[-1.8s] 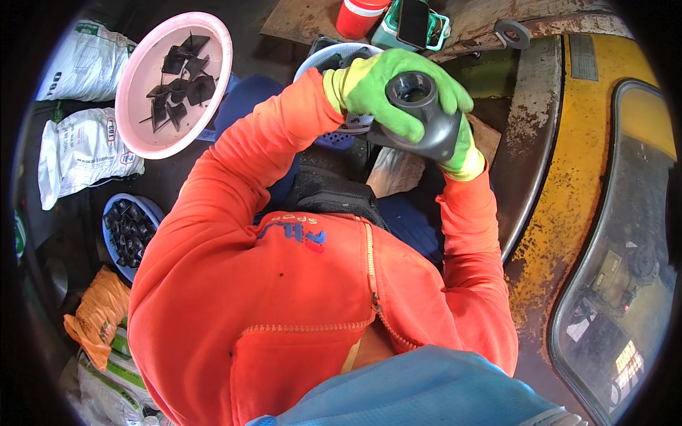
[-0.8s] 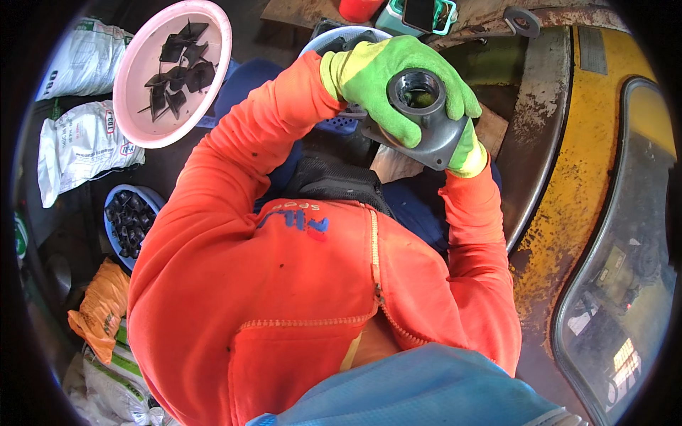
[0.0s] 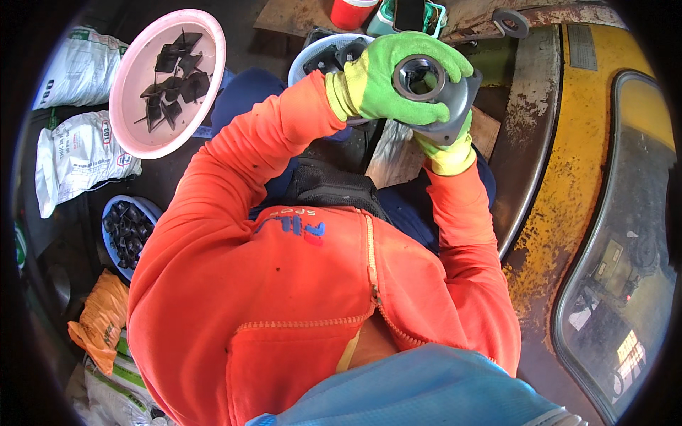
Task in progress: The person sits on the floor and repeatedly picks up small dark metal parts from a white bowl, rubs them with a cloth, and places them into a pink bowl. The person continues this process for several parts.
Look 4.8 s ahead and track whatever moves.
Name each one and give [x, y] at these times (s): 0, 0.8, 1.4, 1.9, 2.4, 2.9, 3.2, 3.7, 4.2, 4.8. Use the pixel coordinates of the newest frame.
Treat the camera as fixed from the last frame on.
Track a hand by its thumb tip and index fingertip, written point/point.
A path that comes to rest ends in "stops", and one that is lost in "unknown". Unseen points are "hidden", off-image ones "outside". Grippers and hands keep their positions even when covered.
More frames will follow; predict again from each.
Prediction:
black horn-shaped part with square flange: [432, 94] [412, 128] [420, 99] [410, 125] [429, 95] [405, 142] [407, 58] [390, 44] [380, 47] [382, 29]
trimming knife with black and green handle: hidden hidden hidden hidden hidden hidden [424, 118] [452, 51] [416, 57] [400, 57]
left hand: [436, 111]/[453, 78] [403, 155]/[439, 130] [424, 124]/[446, 89] [386, 145]/[448, 112] [432, 121]/[456, 82] [396, 159]/[442, 132] [410, 77]/[437, 31] [379, 9]/[411, 17] [382, 22]/[406, 21] [373, 27]/outside
right hand: [393, 97]/[408, 59] [392, 129]/[392, 88] [379, 115]/[391, 76] [379, 122]/[386, 84] [387, 108]/[414, 64] [372, 130]/[375, 100] [444, 61]/[422, 56] [449, 55]/[449, 43] [420, 71]/[424, 49] [401, 69]/[398, 50]

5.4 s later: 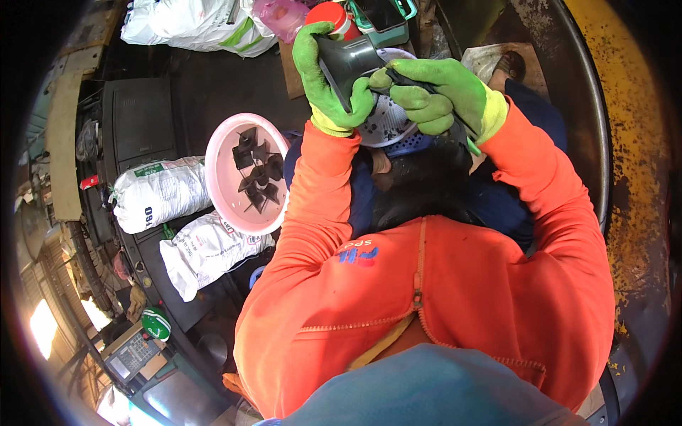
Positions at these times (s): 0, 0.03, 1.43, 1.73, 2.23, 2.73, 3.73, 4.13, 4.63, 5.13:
black horn-shaped part with square flange: [348, 66] [347, 64] [342, 64] [335, 64] [332, 60] [323, 54] [218, 241] [220, 296] [227, 299] [345, 249]
trimming knife with black and green handle: [421, 87] [420, 86] [382, 52] [379, 57] [379, 68] [457, 42] [424, 63] [426, 71] [405, 102] [409, 68]
left hand: [379, 80]/[299, 33] [378, 77]/[298, 32] [320, 66]/[341, 20] [312, 75]/[325, 18] [342, 85]/[299, 25] [310, 59]/[318, 13] [209, 253]/[198, 242] [240, 296]/[235, 299] [247, 299]/[243, 306] [351, 257]/[345, 256]
right hand: [398, 61]/[379, 87] [398, 59]/[382, 85] [394, 59]/[381, 41] [387, 69]/[378, 54] [380, 75]/[368, 74] outside/[409, 2] [390, 62]/[386, 55] [396, 40]/[399, 46] [386, 72]/[385, 89] [403, 48]/[397, 56]

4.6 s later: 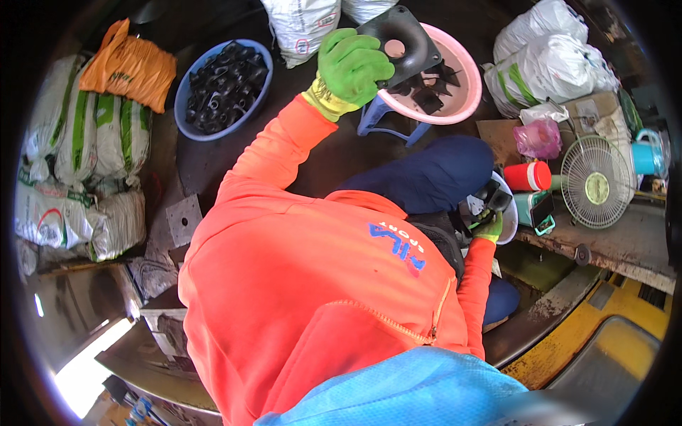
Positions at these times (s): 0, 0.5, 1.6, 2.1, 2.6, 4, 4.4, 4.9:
black horn-shaped part with square flange: [396, 48] [312, 156] hidden hidden hidden hidden hidden hidden
black horn-shaped part with square flange: [498, 200] [498, 200] [498, 200] [501, 202] [526, 216] [541, 247] [530, 250] [541, 252]
trimming knife with black and green handle: [480, 222] [507, 228] [533, 249] [530, 258] [521, 253] hidden hidden hidden
left hand: [380, 71]/[386, 68] [304, 163]/[302, 157] [385, 133]/[394, 131] [510, 198]/[513, 194] [522, 218]/[525, 213] [544, 257]/[559, 244] [533, 260]/[544, 260] [541, 260]/[559, 252]
right hand: [502, 211]/[491, 209] [521, 226]/[516, 221] [554, 247]/[547, 236] [547, 260]/[543, 254] [541, 249]/[535, 245] [541, 236]/[552, 232] [520, 249]/[529, 234] [536, 239]/[547, 236]

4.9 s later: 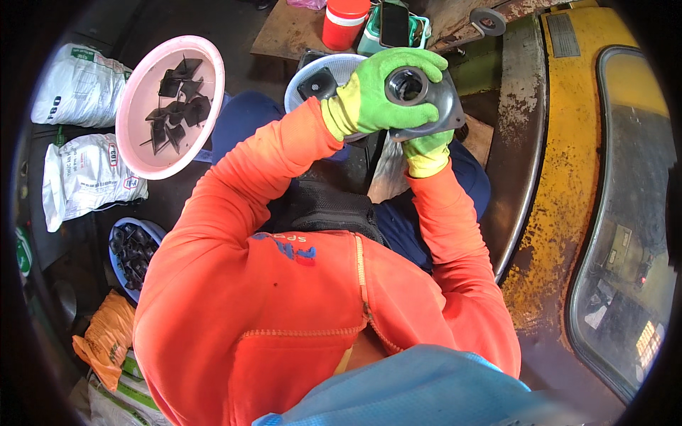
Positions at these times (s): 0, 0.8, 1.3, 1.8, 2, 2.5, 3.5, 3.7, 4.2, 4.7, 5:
black horn-shaped part with square flange: [421, 98] [389, 140] [418, 110] [403, 150] [407, 114] [417, 116] [431, 95] [425, 104] [406, 144] [427, 100] [424, 111]
left hand: [426, 118]/[439, 78] [377, 164]/[420, 143] [424, 131]/[438, 97] [391, 178]/[424, 155] [408, 143]/[434, 115] [423, 140]/[437, 101] [432, 115]/[438, 68] [430, 120]/[435, 83] [407, 169]/[434, 139] [417, 123]/[450, 69] [431, 129]/[437, 91]
right hand: [395, 94]/[407, 71] [392, 133]/[380, 102] [381, 117]/[394, 80] [390, 155]/[385, 119] [423, 119]/[407, 95] [392, 136]/[396, 85] [400, 101]/[411, 72] [402, 104]/[414, 74] [387, 169]/[383, 119] [390, 108]/[401, 74] [398, 108]/[414, 79]

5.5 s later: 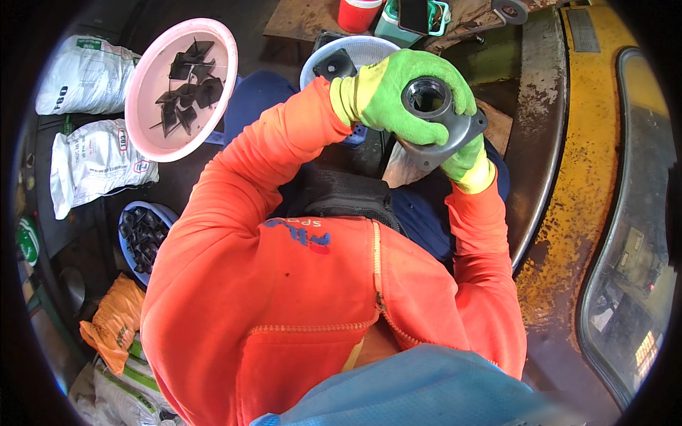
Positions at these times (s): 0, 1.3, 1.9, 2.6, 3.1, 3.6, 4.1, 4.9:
black horn-shaped part with square flange: [437, 117] [434, 130] [455, 98] [428, 144] [431, 67] [396, 61] [395, 52] [413, 47]
trimming knife with black and green handle: hidden hidden hidden hidden [465, 94] [448, 76] [429, 73] [423, 75]
left hand: [438, 137]/[455, 110] [430, 160]/[459, 130] [456, 121]/[474, 76] [412, 164]/[462, 142] [403, 7]/[434, 20] [391, 21]/[419, 35] [391, 28]/[420, 24] [405, 69]/[421, 11]
right hand: [409, 130]/[411, 89] [404, 147]/[406, 101] [413, 97]/[433, 63] [389, 156]/[392, 105] [465, 71]/[453, 59] [452, 86]/[452, 67] [432, 84]/[434, 64] [425, 83]/[410, 71]

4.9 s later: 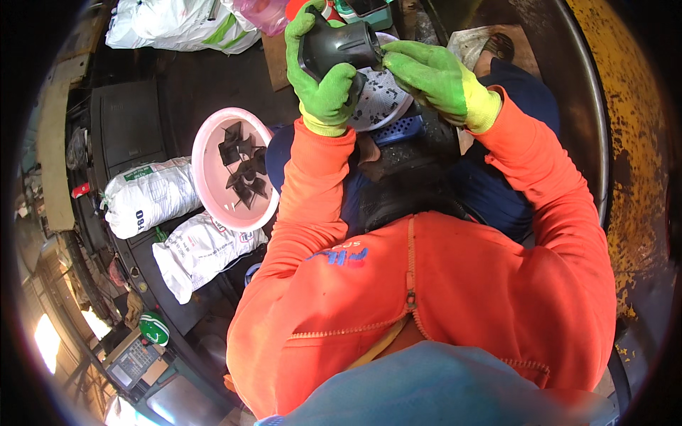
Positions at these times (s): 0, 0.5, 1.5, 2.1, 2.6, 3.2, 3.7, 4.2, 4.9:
black horn-shaped part with square flange: [338, 50] [346, 53] [371, 69] [339, 64] [332, 61] [331, 63] [325, 49] [250, 79] hidden
trimming knife with black and green handle: [385, 55] [392, 62] [429, 40] [386, 51] [381, 59] [380, 70] [452, 89] [406, 55] [428, 63]
left hand: [347, 74]/[315, 16] [365, 76]/[315, 25] [341, 45]/[377, 26] [313, 52]/[341, 10] [313, 70]/[322, 7] [344, 87]/[311, 11] [330, 72]/[296, 9] [213, 101]/[208, 71] [315, 261]/[309, 262]
right hand: [388, 63]/[374, 59] [391, 64]/[375, 78] [413, 52]/[402, 35] [397, 63]/[382, 39] [389, 75]/[376, 56] [386, 80]/[370, 86] [423, 19]/[386, 31] [385, 32]/[373, 27] [409, 42]/[400, 45]

